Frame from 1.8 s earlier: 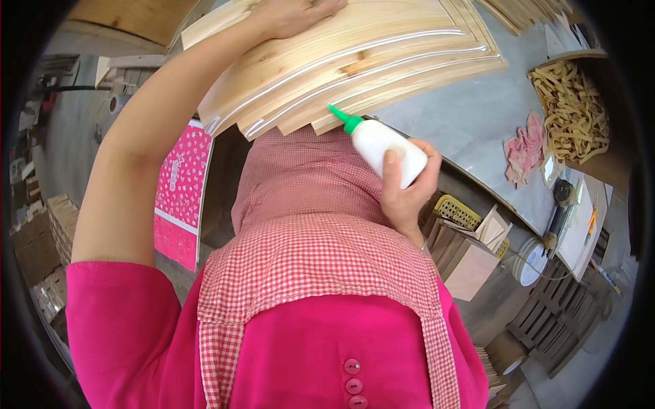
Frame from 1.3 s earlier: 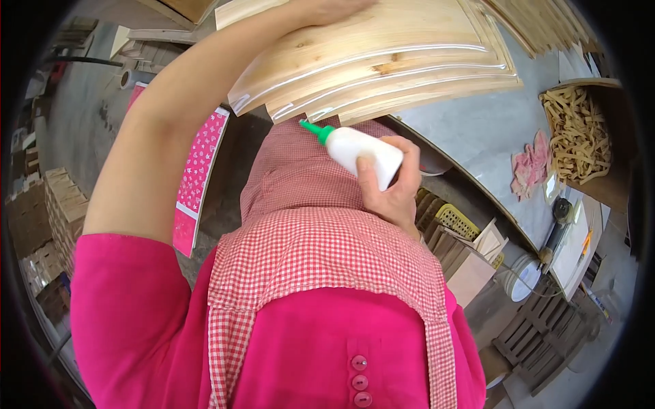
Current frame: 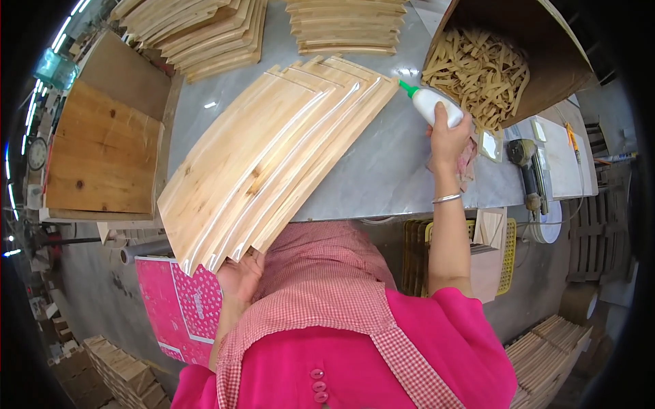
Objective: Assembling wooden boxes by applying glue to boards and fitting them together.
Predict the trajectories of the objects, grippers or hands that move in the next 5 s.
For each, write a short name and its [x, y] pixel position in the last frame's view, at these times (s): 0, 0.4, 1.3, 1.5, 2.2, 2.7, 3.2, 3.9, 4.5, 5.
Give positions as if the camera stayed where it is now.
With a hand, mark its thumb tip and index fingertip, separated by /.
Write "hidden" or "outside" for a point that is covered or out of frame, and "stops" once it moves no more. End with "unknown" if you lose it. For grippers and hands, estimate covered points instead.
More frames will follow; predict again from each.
white glue bottle with green nozzle: [434, 106] [391, 161] [340, 236] [426, 188] [495, 180] [495, 180] [495, 180] [495, 180] [509, 173] [439, 104]
wooden board with a large dark knot: [264, 176] [261, 171] [271, 166] [265, 180] [274, 184] [279, 184] [277, 185] [267, 182] [261, 177] [259, 177]
left hand: [212, 246]/[237, 229] [213, 239]/[238, 221] [223, 235]/[248, 218] [220, 241]/[246, 224] [231, 240]/[252, 225] [232, 241]/[254, 225] [231, 241]/[254, 226] [220, 242]/[243, 227] [213, 243]/[238, 227] [213, 244]/[234, 226]
right hand: [438, 104]/[449, 109] [395, 161]/[412, 153] [348, 239]/[357, 217] [433, 198]/[446, 188] [442, 143]/[448, 129] [406, 104]/[403, 88] [415, 122]/[415, 103] [470, 174]/[481, 171] [507, 173]/[519, 176] [440, 104]/[457, 103]

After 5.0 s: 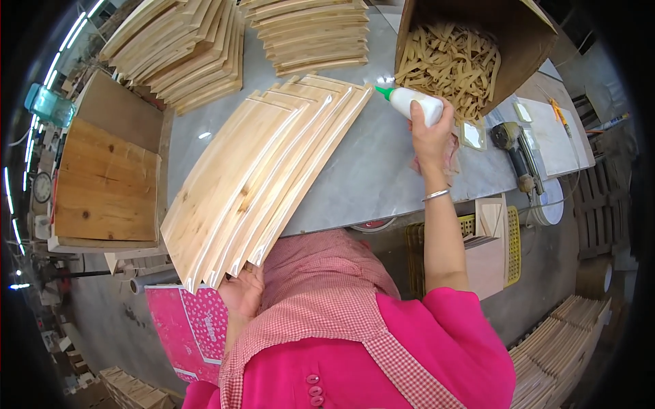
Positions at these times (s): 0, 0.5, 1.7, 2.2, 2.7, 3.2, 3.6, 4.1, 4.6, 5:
white glue bottle with green nozzle: [413, 104] [406, 106] [480, 173] stops
wooden board with small knots: [227, 184] [228, 184] [212, 191] [151, 204] [108, 234] [70, 252] [116, 206] [150, 199] [146, 209] [147, 214]
wooden board with a large dark knot: [253, 197] [252, 197] [263, 192] [265, 175] [248, 191] [231, 183] hidden outside outside hidden
wooden board with two small round knots: [274, 197] [275, 196] [262, 205] [262, 205] [262, 205] [262, 205] [262, 205] [262, 205] [256, 176] [277, 190]
pale streaked wooden board: [298, 189] [298, 189] [309, 192] [309, 192] [309, 192] [309, 192] [309, 192] [309, 192] [309, 192] [340, 180]
left hand: [216, 264]/[234, 245] [220, 265]/[231, 247] [175, 257]/[190, 241] [151, 251]/[160, 215] [128, 285]/[132, 247] [106, 306]/[103, 255] [135, 295]/[135, 259] [160, 294]/[161, 261] [142, 286]/[149, 258] [146, 298]/[151, 272]
right hand: [413, 104]/[431, 100] [399, 112]/[423, 98] [407, 164]/[414, 154] [239, 236]/[217, 212] [224, 249]/[206, 239] [419, 127]/[368, 106] unknown

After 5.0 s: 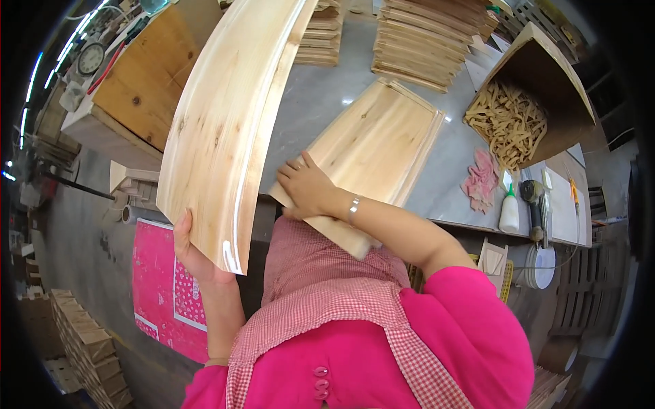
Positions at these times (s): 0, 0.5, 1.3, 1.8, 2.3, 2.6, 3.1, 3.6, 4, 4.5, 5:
wooden board with small knots: [230, 123] [235, 129] [256, 129] [229, 135] [286, 128] [299, 123] [331, 133] [326, 133] [323, 128] [326, 125] [336, 130]
wooden board with two small round knots: [368, 158] [361, 169] [271, 130] stops
pale streaked wooden board: [414, 174] [423, 182] [388, 163] [393, 160] [396, 159] [395, 159] [392, 164] stops
small square plywood panel: [488, 290] [488, 290] [488, 290] [488, 290] [488, 290] [488, 290] [488, 290] [488, 290] [488, 290] [482, 296] [540, 225]
left hand: [178, 213]/[197, 187] [185, 213]/[204, 189] [209, 218]/[217, 188] [190, 238]/[198, 201] [282, 204]/[265, 181] [305, 202]/[297, 189] [334, 219]/[331, 209] [316, 216]/[310, 201] [315, 203]/[311, 193] [322, 205]/[318, 195] [336, 212]/[334, 206]
right hand: [289, 213]/[281, 175] [328, 229]/[311, 199] [365, 216]/[356, 182] [381, 225]/[362, 201] [379, 230]/[359, 210] [377, 232]/[358, 210] [372, 236]/[357, 211] [470, 197]/[477, 187] [489, 202]/[500, 202] [457, 312]/[472, 301] [549, 253]/[549, 246]

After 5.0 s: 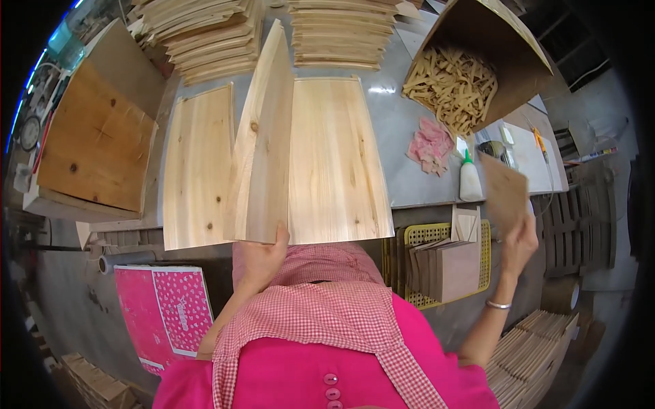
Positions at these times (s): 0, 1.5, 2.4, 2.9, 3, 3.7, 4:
wooden board with small knots: [263, 143] [260, 152] [270, 139] [265, 129] [274, 126] [270, 141] [266, 153]
wooden board with a large dark knot: hidden hidden outside outside outside [459, 124] [427, 143]
small square plywood panel: [504, 190] [321, 57] [318, 54] [325, 51] [325, 51] [326, 53] [327, 56]
left hand: [280, 227]/[277, 221] [279, 239]/[271, 229] [287, 238]/[275, 223] [271, 263]/[251, 228] [261, 256]/[234, 215] [284, 21]/[275, 16] [300, 30]/[291, 22]
right hand: [519, 217]/[518, 209] [324, 54]/[330, 46] [324, 47]/[325, 40] outside outside [449, 228]/[470, 209] [427, 226]/[439, 211]

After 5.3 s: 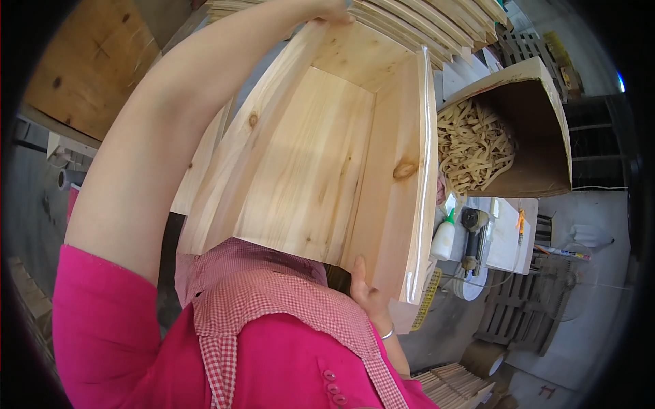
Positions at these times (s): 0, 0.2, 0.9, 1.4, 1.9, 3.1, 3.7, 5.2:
wooden board with small knots: [256, 143] [270, 139] [273, 134] [273, 134] [273, 134] [273, 134] [218, 212] hidden
wooden board with a large dark knot: [394, 179] [398, 176] [399, 165] [347, 289] stops
wooden board with two small round knots: [200, 169] [200, 169] [152, 143] [36, 291] [355, 129] [294, 170] [353, 218] [332, 152]
pale streaked wooden board: [309, 166] [309, 166] [309, 166] [309, 166] [309, 166] [309, 166] [283, 224] [282, 250]
left hand: [340, 24]/[322, 24] [361, 20]/[343, 18] [149, 180]/[163, 171] [155, 248]/[117, 202] [344, 257]/[362, 228] [220, 240]/[216, 185] [203, 226]/[206, 181] [265, 71]/[265, 50]
right hand: [355, 263]/[366, 249] [357, 258]/[369, 246] [461, 258]/[463, 230] outside [413, 264]/[413, 235] [378, 250]/[362, 214] [346, 245]/[349, 219] [439, 169]/[434, 135]

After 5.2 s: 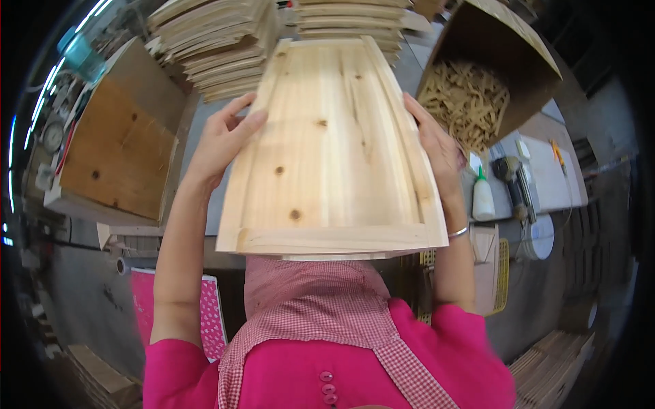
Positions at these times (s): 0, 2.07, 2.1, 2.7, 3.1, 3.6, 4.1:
wooden board with a large dark knot: [381, 256] [381, 256] [381, 256] [381, 256] [400, 245] hidden hidden
wooden board with two small round knots: [330, 148] [289, 179] [289, 179] [289, 179] [322, 169] [311, 147] [311, 147]
pale streaked wooden board: [333, 257] [328, 242] [328, 242] [328, 242] [332, 240] [319, 245] [298, 253]
tan rubber band: hidden [282, 291] [292, 274] [325, 180] [331, 166] [326, 180] [326, 130]
left hand: [257, 112]/[254, 99] [243, 331]/[203, 310] [247, 312]/[197, 295] [265, 276]/[262, 258] [254, 234]/[253, 223] [402, 262]/[421, 238] [430, 248]/[447, 222]
right hand: [424, 123]/[411, 100] [367, 277]/[395, 266] [385, 267]/[417, 256] [421, 254]/[424, 254] [412, 184]/[418, 164] [418, 207]/[418, 189] [410, 73]/[414, 75]

